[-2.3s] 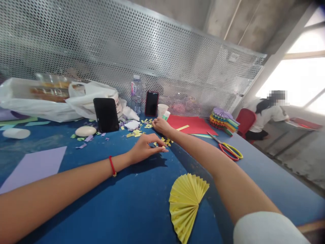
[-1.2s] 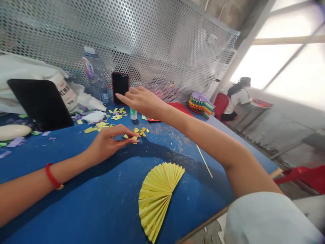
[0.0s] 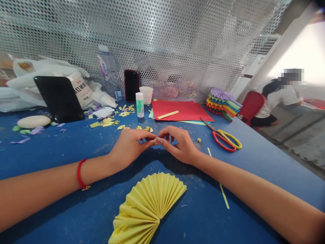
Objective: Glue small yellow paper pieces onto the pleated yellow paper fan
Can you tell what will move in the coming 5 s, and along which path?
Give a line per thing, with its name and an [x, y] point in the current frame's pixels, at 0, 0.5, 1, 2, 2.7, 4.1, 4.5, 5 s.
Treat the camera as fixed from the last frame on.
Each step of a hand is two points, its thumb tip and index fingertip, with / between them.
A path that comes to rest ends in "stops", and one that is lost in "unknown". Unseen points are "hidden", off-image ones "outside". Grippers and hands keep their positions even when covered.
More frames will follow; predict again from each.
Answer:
left hand: [159, 138]/[158, 141] [160, 138]/[160, 137] [161, 143]/[159, 141] [159, 135]/[161, 135] [158, 133]/[160, 136] [160, 135]/[161, 137] [158, 139]/[161, 137] [157, 138]/[159, 127]
right hand: [159, 139]/[158, 140] [159, 136]/[161, 131] stops

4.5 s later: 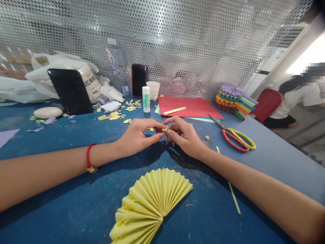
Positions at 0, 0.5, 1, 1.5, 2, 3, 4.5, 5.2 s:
small folded yellow paper piece: [165, 129] [162, 130] [162, 135] [163, 135] [165, 139] [163, 135] [162, 136] [160, 131]
left hand: [163, 134]/[167, 131] [163, 132]/[165, 120] [161, 135]/[168, 122] [161, 135]/[168, 122] [165, 139]/[160, 129] [164, 133]/[163, 124] [164, 135]/[159, 127] [162, 131]/[157, 120]
right hand: [165, 130]/[164, 127] [166, 130]/[165, 126] [164, 134]/[165, 141] [165, 136]/[164, 140] [163, 140]/[166, 145] [164, 135]/[166, 137] [162, 133]/[166, 136] [163, 135]/[165, 131]

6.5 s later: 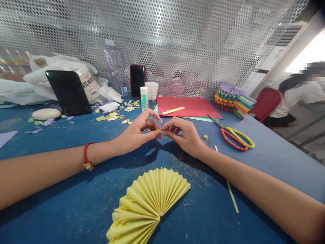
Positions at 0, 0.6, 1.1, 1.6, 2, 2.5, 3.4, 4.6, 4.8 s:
left hand: [162, 132]/[159, 123] [160, 133]/[161, 120] [158, 135]/[161, 119] [159, 133]/[163, 121] [158, 131]/[162, 120] [159, 134]/[162, 121] [163, 132]/[160, 118] [164, 130]/[160, 119] [162, 129]/[159, 116]
right hand: [160, 132]/[162, 133] [161, 131]/[163, 131] [161, 129]/[164, 129] [162, 129]/[164, 128] [162, 130]/[164, 128] [162, 130]/[164, 129] [160, 129]/[164, 130] [161, 128]/[164, 128] [161, 128]/[165, 127]

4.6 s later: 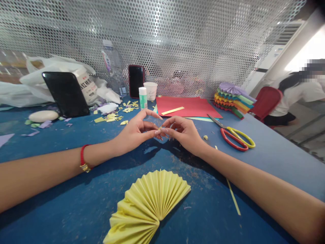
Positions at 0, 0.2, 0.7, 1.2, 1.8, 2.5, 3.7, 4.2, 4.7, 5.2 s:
small folded yellow paper piece: [160, 129] [160, 128] [160, 127] [160, 132] [160, 145] [164, 135] [162, 136] stops
left hand: [163, 131]/[159, 120] [161, 130]/[158, 116] [160, 126]/[160, 114] [162, 126]/[162, 118] [158, 125]/[158, 117] [161, 128]/[160, 127] [167, 141]/[159, 140] [167, 143]/[159, 141] [161, 136]/[160, 138] [160, 135]/[160, 137]
right hand: [160, 129]/[163, 129] [160, 129]/[164, 128] [162, 130]/[165, 128] [166, 129]/[164, 130] [163, 140]/[162, 140] [162, 134]/[164, 135] [161, 137]/[164, 136] stops

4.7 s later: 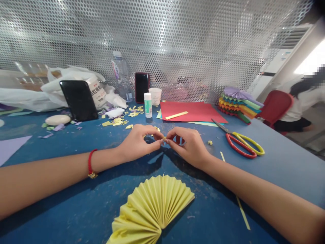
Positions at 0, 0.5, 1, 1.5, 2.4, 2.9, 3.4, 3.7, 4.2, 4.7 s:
right hand: [166, 140]/[167, 142] [167, 141]/[166, 141] [167, 139]/[166, 140] [167, 139]/[170, 138] [168, 136]/[167, 138] [166, 140]/[168, 142] [166, 141]/[168, 142] [171, 136]/[169, 134] [164, 142]/[165, 140] [166, 138]/[167, 137]

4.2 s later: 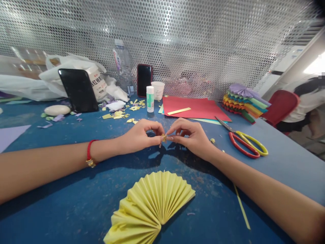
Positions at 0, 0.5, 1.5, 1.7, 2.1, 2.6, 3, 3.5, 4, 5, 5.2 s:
left hand: [165, 138]/[163, 141] [167, 136]/[166, 139] [168, 136]/[168, 141] [169, 134]/[168, 141] [166, 129]/[166, 138] [167, 130]/[166, 139] [167, 131]/[166, 140] [166, 133]/[166, 140] stops
right hand: [166, 138]/[167, 136] [168, 134]/[169, 133] [165, 135]/[171, 134] [167, 136]/[172, 133] [174, 138]/[172, 133] [170, 136]/[172, 134] [170, 136]/[174, 134] [169, 136]/[171, 133] [169, 136]/[168, 136] stops

